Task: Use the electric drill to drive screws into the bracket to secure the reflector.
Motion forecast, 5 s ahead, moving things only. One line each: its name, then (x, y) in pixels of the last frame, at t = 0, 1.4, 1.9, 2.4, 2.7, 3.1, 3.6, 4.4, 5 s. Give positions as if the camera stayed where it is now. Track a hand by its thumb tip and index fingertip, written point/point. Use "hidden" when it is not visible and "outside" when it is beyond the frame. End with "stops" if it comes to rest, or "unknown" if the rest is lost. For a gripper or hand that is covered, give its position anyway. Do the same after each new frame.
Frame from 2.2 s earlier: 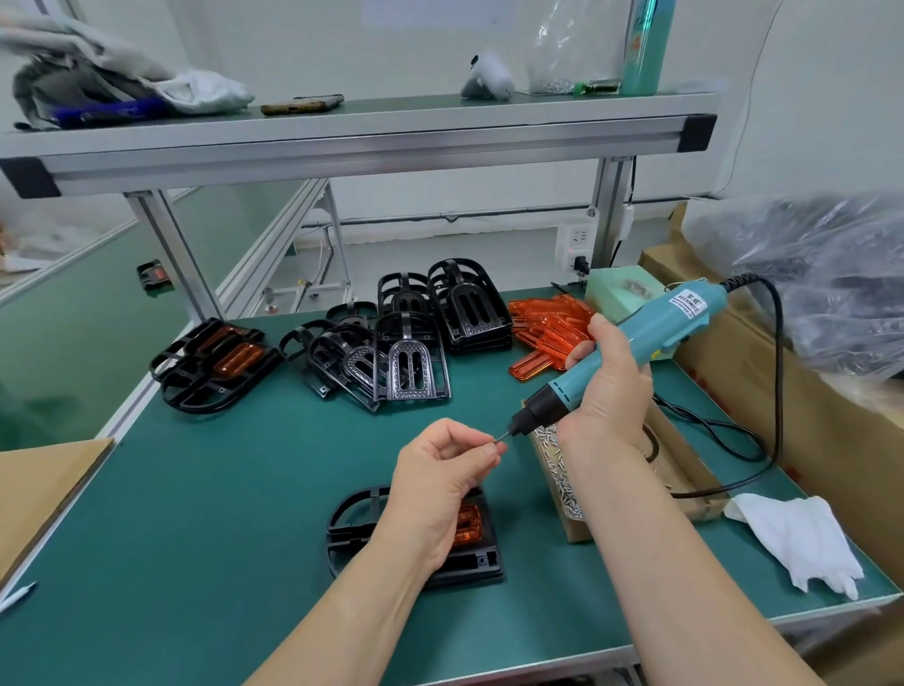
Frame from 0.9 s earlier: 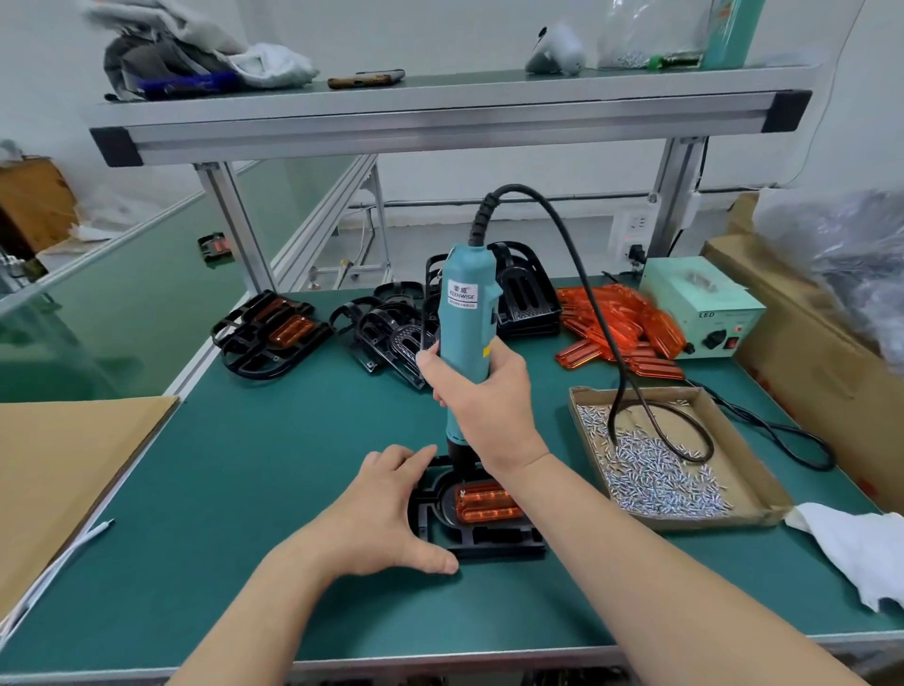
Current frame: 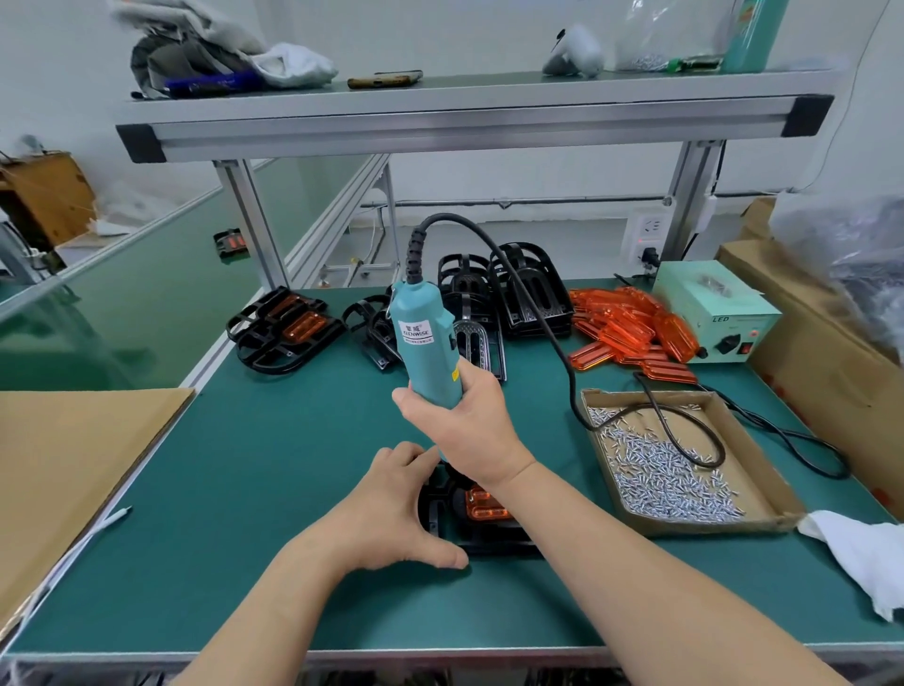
teal electric screwdriver: (431, 361) (749, 350) (775, 360) (788, 371) (789, 371) (787, 374) (781, 369) (753, 370) (727, 367)
small silver screw: hidden hidden hidden hidden hidden hidden (604, 432) (603, 429) (579, 433)
left hand: (468, 555)/(463, 446) (586, 456)/(592, 454) (652, 490)/(654, 480) (644, 469)/(647, 482) (653, 486)/(650, 483) (653, 469)/(649, 480) (600, 440)/(598, 433) (598, 443)/(594, 433) (572, 442)/(559, 380)
right hand: (398, 391)/(429, 400) (721, 309)/(724, 326) (750, 319)/(750, 334) (766, 329)/(760, 345) (768, 329)/(761, 346) (765, 329)/(756, 345) (757, 322)/(754, 337) (735, 323)/(731, 339) (703, 323)/(705, 340)

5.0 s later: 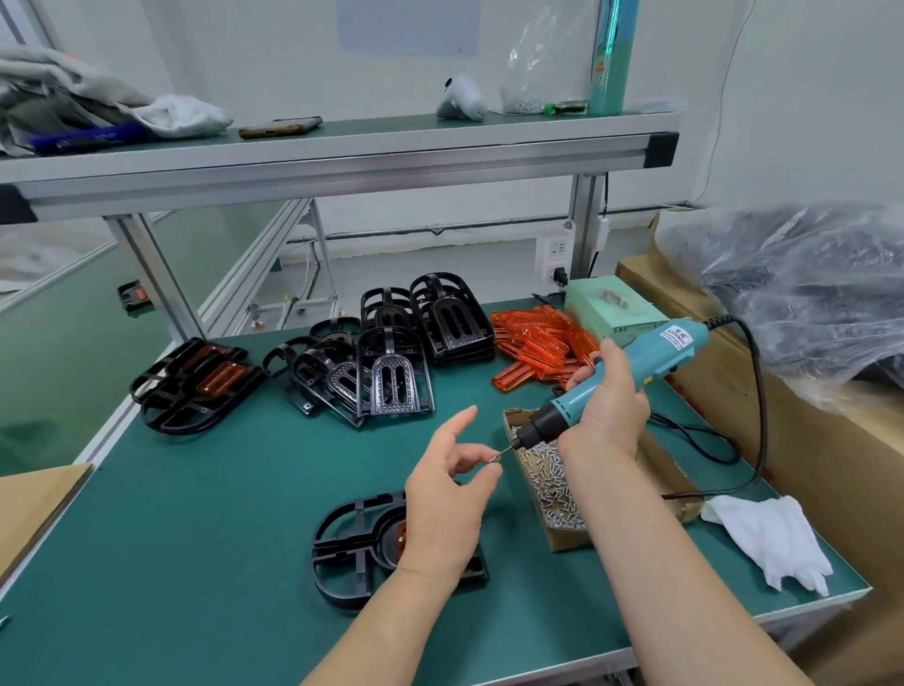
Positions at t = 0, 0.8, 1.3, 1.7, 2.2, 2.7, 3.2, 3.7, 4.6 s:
teal electric screwdriver: (621, 376) (539, 373) (499, 385) (486, 390) (480, 393) (491, 394) (517, 354) (591, 410) (578, 410)
black bracket with orange reflector: (395, 547) (407, 541) (406, 542) (405, 542) (405, 543) (405, 543) (402, 543) (403, 542) (324, 451)
small silver screw: (499, 455) (462, 506) hidden hidden hidden hidden hidden hidden hidden
left hand: (493, 465)/(474, 407) (451, 593)/(416, 470) (450, 594)/(419, 473) (449, 593)/(418, 472) (450, 590)/(419, 472) (451, 588)/(420, 473) (450, 589)/(419, 472) (451, 592)/(414, 467) (344, 500)/(308, 409)
right hand: (595, 338)/(601, 353) (497, 349)/(509, 367) (454, 372)/(466, 390) (442, 383)/(454, 403) (436, 389)/(450, 407) (448, 389)/(460, 401) (469, 349)/(477, 363) (593, 369)/(581, 385) (564, 387)/(568, 398)

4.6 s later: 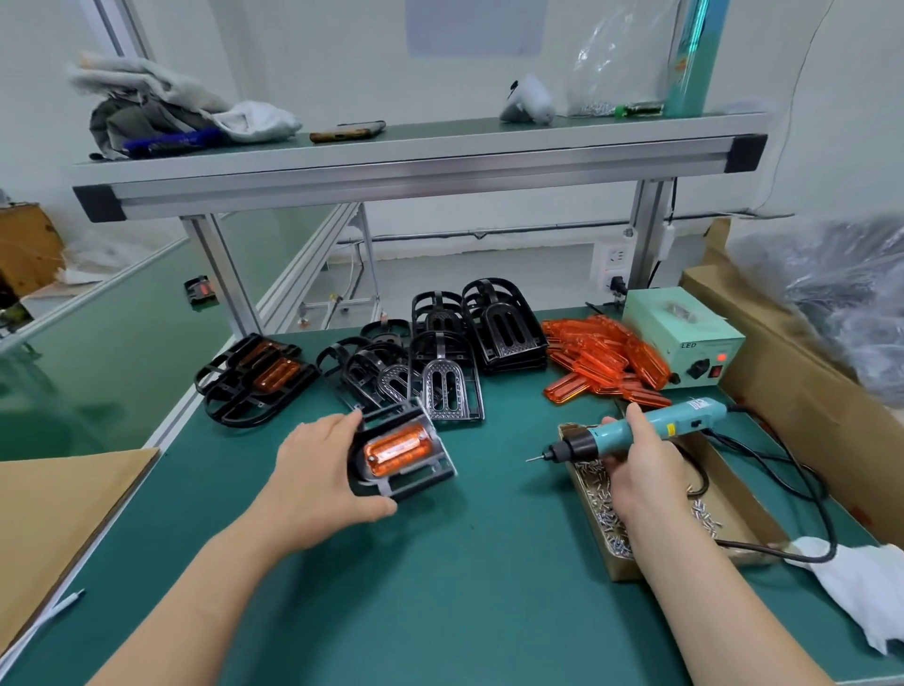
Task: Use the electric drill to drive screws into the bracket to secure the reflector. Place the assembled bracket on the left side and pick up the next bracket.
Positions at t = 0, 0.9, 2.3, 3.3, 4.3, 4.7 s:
teal electric screwdriver: (640, 429) (616, 389) (595, 373) (622, 391) (625, 426) (626, 437)
black bracket with orange reflector: (379, 454) (263, 374) (258, 364) stops
left hand: (397, 506)/(361, 410) (301, 401)/(238, 378) (281, 390)/(258, 365) (408, 387)/(399, 392) unknown
right hand: (626, 404)/(629, 415) (608, 397)/(608, 409) (604, 396)/(600, 410) (604, 398)/(605, 412) (586, 404)/(623, 427) (601, 414)/(633, 433)

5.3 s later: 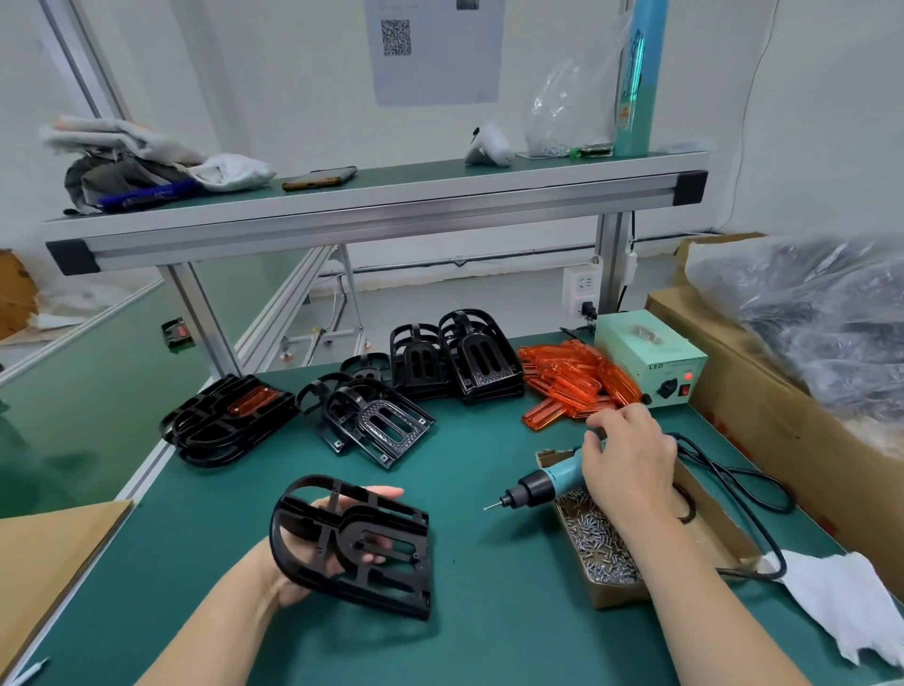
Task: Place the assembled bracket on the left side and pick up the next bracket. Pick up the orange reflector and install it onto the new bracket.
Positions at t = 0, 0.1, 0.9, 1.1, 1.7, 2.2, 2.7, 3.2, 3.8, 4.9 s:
black plastic bracket: (355, 546) (352, 546) (386, 562) (401, 561) (405, 563) (418, 582) stops
orange reflector: hidden hidden hidden hidden hidden (486, 387) (440, 430) (435, 441) (433, 476) (441, 577)
left hand: (366, 502)/(396, 495) (362, 504)/(396, 501) (362, 472)/(392, 508) (332, 441)/(393, 492) (360, 516)/(370, 503) (352, 548)/(370, 536) (387, 459)/(400, 458) (419, 472)/(410, 422) (413, 502)/(412, 459) (437, 586)/(437, 551)
right hand: (594, 429)/(593, 422) (587, 416)/(589, 411) (575, 397)/(580, 390) (577, 404)/(581, 385) (570, 381)/(569, 378) (502, 397)/(494, 398) (467, 439)/(466, 437) (461, 451)/(456, 447) (449, 489)/(439, 434) (444, 583)/(453, 553)

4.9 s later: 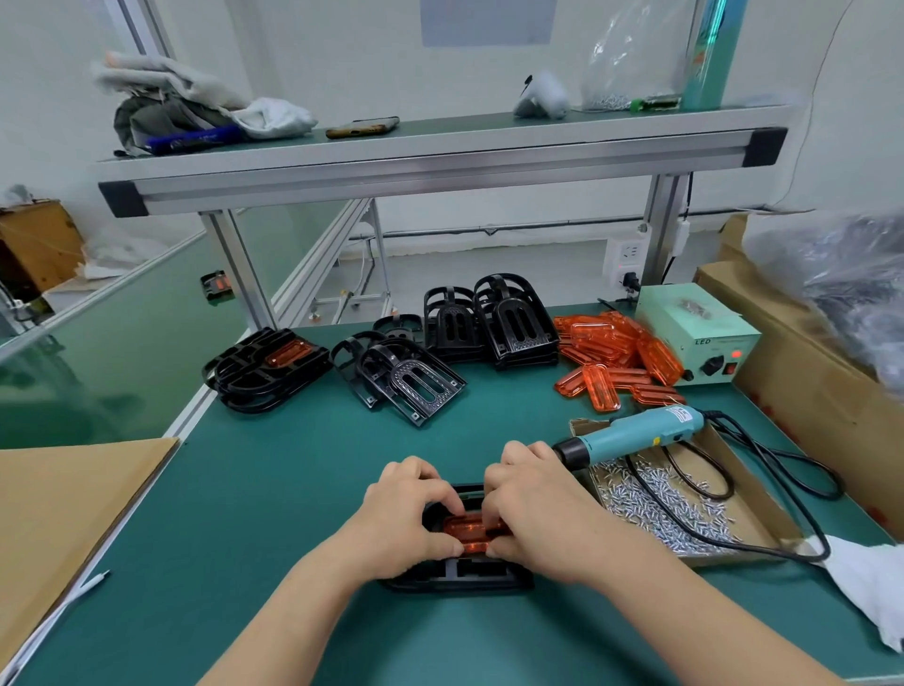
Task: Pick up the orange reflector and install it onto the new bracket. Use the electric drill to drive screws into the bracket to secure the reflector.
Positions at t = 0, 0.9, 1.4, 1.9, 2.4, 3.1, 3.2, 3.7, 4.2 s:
teal electric screwdriver: (630, 434) (627, 435) (627, 430) (673, 408) (726, 405) (721, 415) (719, 414) (717, 414) (710, 415)
orange reflector: (470, 532) (480, 525) (489, 524) stops
small silver screw: hidden hidden hidden hidden hidden hidden hidden (621, 439) (602, 448)
left hand: (466, 539)/(467, 507) (517, 564)/(494, 514) (523, 566)/(484, 495) (546, 529)/(518, 460) (609, 470)/(607, 464) (612, 480)/(621, 489) (614, 475)/(624, 484) (626, 450)/(622, 442) (597, 449)/(601, 444)
right hand: (474, 537)/(483, 510) (639, 414)/(645, 439) (618, 411)/(628, 422) (650, 372)/(659, 387) (727, 360)/(722, 376) (726, 368)/(723, 387) (725, 370)/(721, 387) (721, 371)/(722, 387) (711, 370)/(715, 386)

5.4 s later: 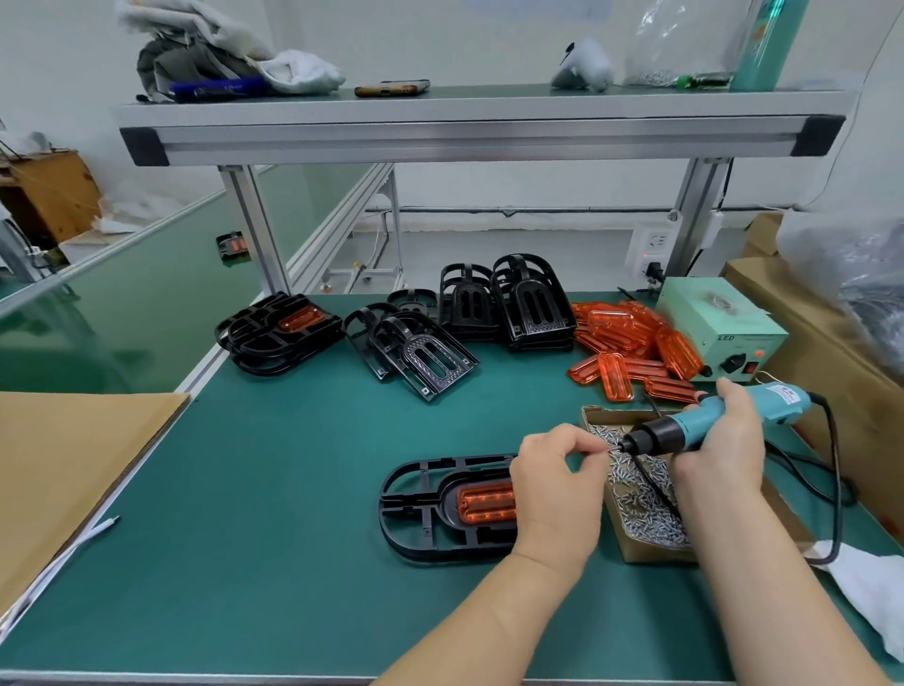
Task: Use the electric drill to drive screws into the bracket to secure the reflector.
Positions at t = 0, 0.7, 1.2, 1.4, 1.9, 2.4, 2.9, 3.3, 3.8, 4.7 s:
teal electric screwdriver: (718, 416) (714, 401) (705, 397) (697, 398) (673, 374) (618, 364) (599, 369) (580, 375) (572, 377) (709, 389)
small silver screw: (610, 448) (578, 441) (571, 441) (566, 441) (537, 469) (527, 484) (520, 489) hidden hidden hidden
left hand: (601, 450)/(615, 451) (476, 466)/(501, 462) (478, 486)/(528, 479) (481, 488)/(527, 479) (505, 499)/(505, 457) (511, 546)/(486, 446) stops
right hand: (712, 375)/(715, 392) (711, 359)/(707, 379) (701, 355)/(700, 375) (695, 354)/(693, 372) (659, 333)/(658, 345) (584, 332)/(591, 351) (563, 346)/(575, 370) (541, 354)/(551, 375) (533, 360)/(547, 381) (688, 347)/(695, 358)

